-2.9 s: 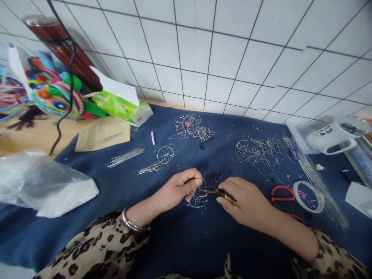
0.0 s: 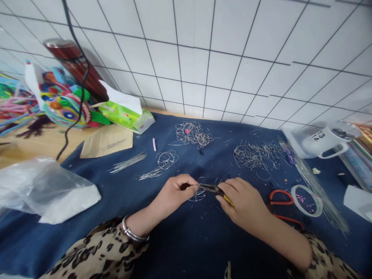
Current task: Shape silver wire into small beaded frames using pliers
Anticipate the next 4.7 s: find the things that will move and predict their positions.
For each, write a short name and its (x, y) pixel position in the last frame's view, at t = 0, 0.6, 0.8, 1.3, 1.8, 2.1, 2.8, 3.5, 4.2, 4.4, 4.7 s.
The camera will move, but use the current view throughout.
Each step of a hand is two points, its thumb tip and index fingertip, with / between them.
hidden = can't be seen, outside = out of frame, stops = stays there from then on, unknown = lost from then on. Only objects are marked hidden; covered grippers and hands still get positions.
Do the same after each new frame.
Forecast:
beaded silver wire ring frame: (197, 193) (199, 193) (198, 194) (197, 198) (200, 197) (199, 199) (200, 196) (200, 181) (208, 188) (207, 188) (202, 192)
left hand: (198, 186)/(198, 191) (198, 188)/(198, 193) (198, 189)/(197, 194) (200, 189)/(197, 195) (202, 190)/(201, 193) (201, 191)/(198, 196) (202, 190)/(202, 189) (198, 189)/(197, 176) (200, 190)/(202, 179) (201, 188)/(203, 185) (199, 187)/(201, 187)

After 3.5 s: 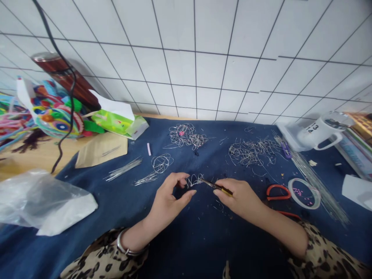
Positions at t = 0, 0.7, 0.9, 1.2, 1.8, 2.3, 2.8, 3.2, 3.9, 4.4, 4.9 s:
yellow-handled needle-nose pliers: (216, 187) (214, 188) (214, 188) (215, 188) (213, 191) (213, 190) (213, 189) (214, 190) (212, 194) (214, 192) (217, 187)
beaded silver wire ring frame: (194, 181) (201, 188) (200, 188) (196, 193) (194, 198) (195, 196) (195, 191) (195, 190) (195, 194) (192, 190) (192, 191)
left hand: (192, 190)/(190, 177) (194, 190)/(195, 180) (195, 189)/(196, 185) (192, 188)/(195, 187) (194, 191)/(197, 190) (192, 191)/(197, 187) (191, 190)/(195, 188) (190, 190)/(194, 187) (191, 192)/(195, 190) (187, 188)/(192, 185) (189, 189)/(195, 187)
right hand: (217, 191)/(213, 187) (215, 192)/(212, 193) (216, 193)/(213, 193) (216, 192)/(212, 190) (215, 196)/(213, 193) (215, 195)/(213, 191) (217, 193)/(215, 188) (216, 194)/(216, 193) (213, 198)/(213, 200) (216, 196)/(216, 198) (219, 193)/(218, 191)

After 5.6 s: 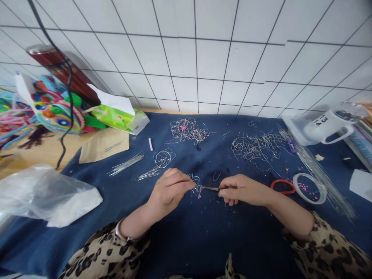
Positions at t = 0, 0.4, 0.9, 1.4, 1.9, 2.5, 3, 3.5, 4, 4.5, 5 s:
yellow-handled needle-nose pliers: (220, 189) (218, 192) (221, 190) (218, 195) (215, 189) (211, 193) (210, 193) (211, 194) (217, 191) (223, 183) (224, 185)
left hand: (188, 185)/(197, 185) (190, 189)/(199, 189) (190, 190)/(200, 191) (191, 191)/(200, 191) (192, 188)/(197, 184) (191, 189)/(196, 186) (194, 190)/(194, 186) (193, 190)/(195, 186) (190, 187)/(194, 187) (190, 185)/(194, 184) (188, 183)/(191, 180)
right hand: (221, 193)/(220, 197) (219, 196)/(218, 201) (224, 194)/(223, 198) (219, 200)/(218, 204) (215, 194)/(216, 198) (211, 197)/(211, 202) (210, 199)/(211, 204) (211, 198)/(211, 202) (220, 196)/(220, 198) (225, 188)/(225, 189) (224, 190)/(226, 185)

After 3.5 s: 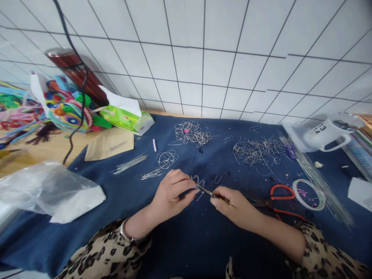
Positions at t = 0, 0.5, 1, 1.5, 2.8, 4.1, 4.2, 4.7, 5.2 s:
yellow-handled needle-nose pliers: (213, 195) (219, 193) (225, 185) (225, 188) (216, 189) (234, 196) (230, 205) (224, 202) (228, 204)
beaded silver wire ring frame: (196, 186) (196, 186) (197, 188) (195, 185) (194, 187) (191, 187) (191, 188) (189, 191) (188, 191)
left hand: (196, 191)/(198, 187) (193, 188)/(197, 188) (193, 186)/(197, 185) (191, 184)/(194, 182) (193, 186)/(194, 185) (191, 185)/(192, 186) (192, 185)/(193, 186) (190, 188)/(190, 189) (189, 189)/(189, 190)
right hand: (213, 199)/(213, 203) (222, 197)/(221, 200) (227, 190)/(226, 191) (226, 192)/(227, 188) (217, 194)/(219, 191) (235, 199)/(238, 198) (233, 206)/(236, 209) (222, 202)/(232, 210) (226, 199)/(231, 211)

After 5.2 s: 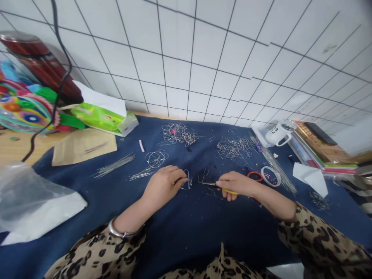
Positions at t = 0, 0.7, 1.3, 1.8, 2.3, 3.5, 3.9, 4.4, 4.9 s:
yellow-handled needle-nose pliers: (218, 186) (216, 187) (211, 168) (219, 180) (215, 178) (206, 174) (201, 174) stops
short U-shaped silver wire: (201, 177) (201, 177) (201, 177) (201, 175) (198, 176) (191, 172) (189, 174) (190, 172) (190, 171)
left hand: (186, 178)/(186, 179) (186, 177)/(186, 179) (186, 177)/(186, 179) (188, 177)/(188, 179) (187, 178)/(191, 177) stops
right hand: (216, 182)/(221, 191) (214, 181)/(215, 191) (211, 170)/(215, 170) (218, 174)/(219, 183) (213, 172)/(214, 181) (209, 178)/(206, 175) (204, 179)/(202, 173) (205, 177)/(202, 175) (205, 176)/(201, 176)

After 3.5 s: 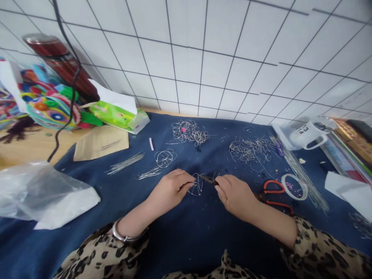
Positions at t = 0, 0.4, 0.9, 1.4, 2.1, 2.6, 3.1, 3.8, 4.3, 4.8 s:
beaded silver wire ring frame: (195, 185) (195, 185) (195, 186) (194, 188) (193, 190) (193, 192) stops

